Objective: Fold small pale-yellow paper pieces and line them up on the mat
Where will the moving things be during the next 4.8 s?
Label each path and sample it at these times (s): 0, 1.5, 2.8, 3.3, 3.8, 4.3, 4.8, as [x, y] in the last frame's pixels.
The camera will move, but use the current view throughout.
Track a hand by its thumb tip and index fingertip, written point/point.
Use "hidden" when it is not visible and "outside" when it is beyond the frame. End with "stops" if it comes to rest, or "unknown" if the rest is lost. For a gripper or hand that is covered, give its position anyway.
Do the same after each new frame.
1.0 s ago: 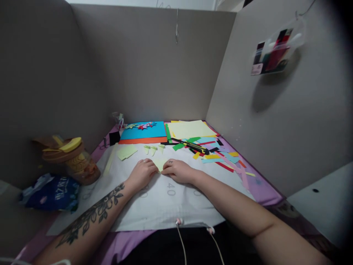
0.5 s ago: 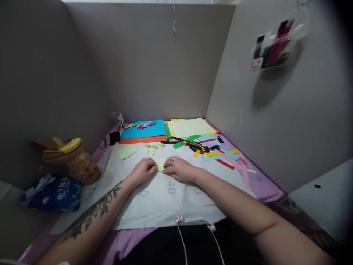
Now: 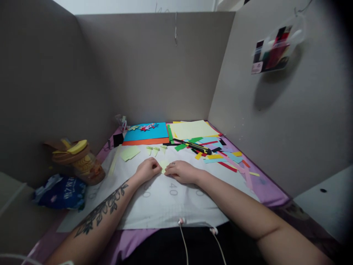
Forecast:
left hand: [160, 167]/[159, 169] [158, 164]/[159, 167] [159, 165]/[161, 163] [158, 169]/[163, 167] [160, 176]/[167, 176] [158, 174]/[166, 175] [161, 174]/[168, 172]
right hand: [171, 174]/[164, 176] [175, 166]/[168, 169] [163, 169]/[159, 162] [166, 168]/[164, 169] [169, 166]/[168, 167] [168, 162]/[169, 164] [167, 162]/[168, 163]

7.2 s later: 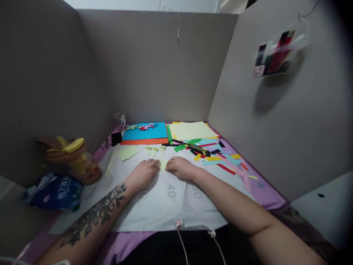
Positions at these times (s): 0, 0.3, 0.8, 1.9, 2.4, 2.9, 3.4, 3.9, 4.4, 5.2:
left hand: [156, 171]/[160, 170] [157, 172]/[160, 172] [159, 167]/[159, 169] [160, 164]/[158, 167] [160, 168]/[159, 169] [157, 168]/[156, 170] stops
right hand: [171, 169]/[166, 172] [168, 170]/[162, 171] [167, 174]/[163, 175] [170, 172]/[163, 174] [172, 172]/[163, 174] [169, 173]/[161, 173] stops

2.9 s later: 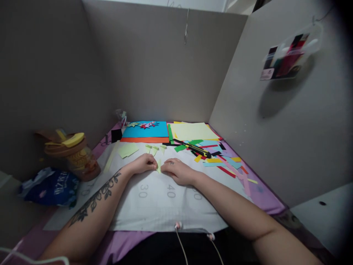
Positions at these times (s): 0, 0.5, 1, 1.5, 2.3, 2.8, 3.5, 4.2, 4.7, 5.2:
left hand: [157, 168]/[156, 169] [157, 166]/[156, 169] [156, 166]/[156, 169] [156, 166]/[156, 169] [156, 166]/[156, 169] [156, 166]/[155, 169] [151, 162]/[150, 160] [154, 163]/[154, 164] stops
right hand: [169, 173]/[161, 173] [170, 175]/[161, 176] [169, 175]/[158, 174] [169, 175]/[160, 176] [170, 175]/[159, 174] [169, 176]/[160, 177] [169, 180]/[161, 180] [167, 182]/[159, 178] [166, 181]/[157, 176] [165, 182]/[155, 176]

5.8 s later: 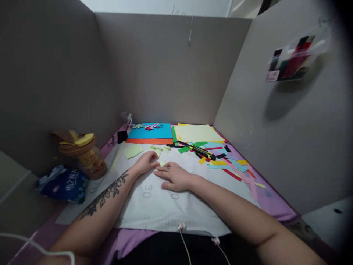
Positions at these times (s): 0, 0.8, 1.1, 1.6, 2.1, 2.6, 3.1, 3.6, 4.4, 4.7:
small pale-yellow folded paper piece: [161, 162] [162, 165] [164, 160] [165, 160] [161, 159] [168, 168] [166, 161] [166, 159] stops
left hand: [157, 161]/[157, 159] [159, 166]/[158, 166] [162, 162]/[160, 163] [167, 164]/[165, 157] [161, 160]/[160, 163] [160, 167]/[165, 169] [165, 163]/[162, 163] [166, 162]/[163, 162] [168, 162]/[165, 161] [167, 161]/[164, 159]
right hand: [162, 187]/[154, 173] [170, 170]/[166, 170] [170, 165]/[170, 166] [170, 164]/[173, 166] [177, 160]/[177, 163] [174, 167]/[169, 166] [174, 163]/[174, 164] [172, 163]/[172, 164] [172, 161]/[177, 155] [176, 160]/[174, 158]

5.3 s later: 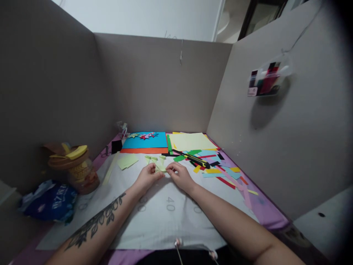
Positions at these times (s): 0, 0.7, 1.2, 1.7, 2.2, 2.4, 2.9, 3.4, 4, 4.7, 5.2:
small pale-yellow folded paper piece: [161, 169] [159, 169] [158, 166] [160, 168] [168, 166] [169, 166] [171, 164] [169, 164] [170, 166] [168, 174] [168, 167]
left hand: [164, 173]/[160, 171] [162, 173]/[161, 169] [160, 168]/[155, 164] [161, 171]/[159, 164] [163, 171]/[162, 168] [161, 171]/[162, 171] [161, 172]/[165, 169] [162, 169]/[163, 169] [163, 171]/[159, 171] [163, 175]/[159, 175] [163, 172]/[157, 172]
right hand: [169, 170]/[166, 172] [164, 175]/[164, 168] [165, 172]/[166, 166] [163, 173]/[164, 167] [166, 169]/[170, 169] [166, 170]/[170, 168] [166, 168]/[170, 167] [165, 169]/[168, 168] [164, 171]/[167, 172] [168, 169]/[173, 161] [167, 172]/[170, 163]

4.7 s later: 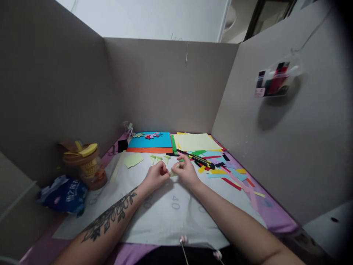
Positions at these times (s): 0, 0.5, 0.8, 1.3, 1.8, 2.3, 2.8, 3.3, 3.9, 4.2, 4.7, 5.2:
small pale-yellow folded paper piece: [173, 173] [173, 167] [174, 165] [175, 166] [171, 169] [169, 169] [168, 170] [169, 172] [171, 172] [170, 170] [169, 170] [168, 167]
left hand: [168, 174]/[165, 174] [168, 172]/[163, 171] [169, 172]/[165, 170] [168, 171]/[166, 165] [168, 174]/[168, 169] [168, 171]/[167, 170] [166, 172]/[167, 170] [165, 171]/[167, 169] [169, 173]/[168, 171] [167, 171]/[164, 164] [169, 172]/[167, 167] [165, 168]/[163, 164]
right hand: [173, 168]/[178, 160] [172, 171]/[175, 163] [175, 169]/[179, 161] [175, 169]/[177, 161] [176, 170]/[176, 166] [169, 170]/[172, 172] [171, 171]/[171, 169] [174, 171]/[173, 168] [177, 171]/[176, 173] [177, 168]/[175, 168] [172, 170]/[171, 173] [178, 167]/[176, 163]

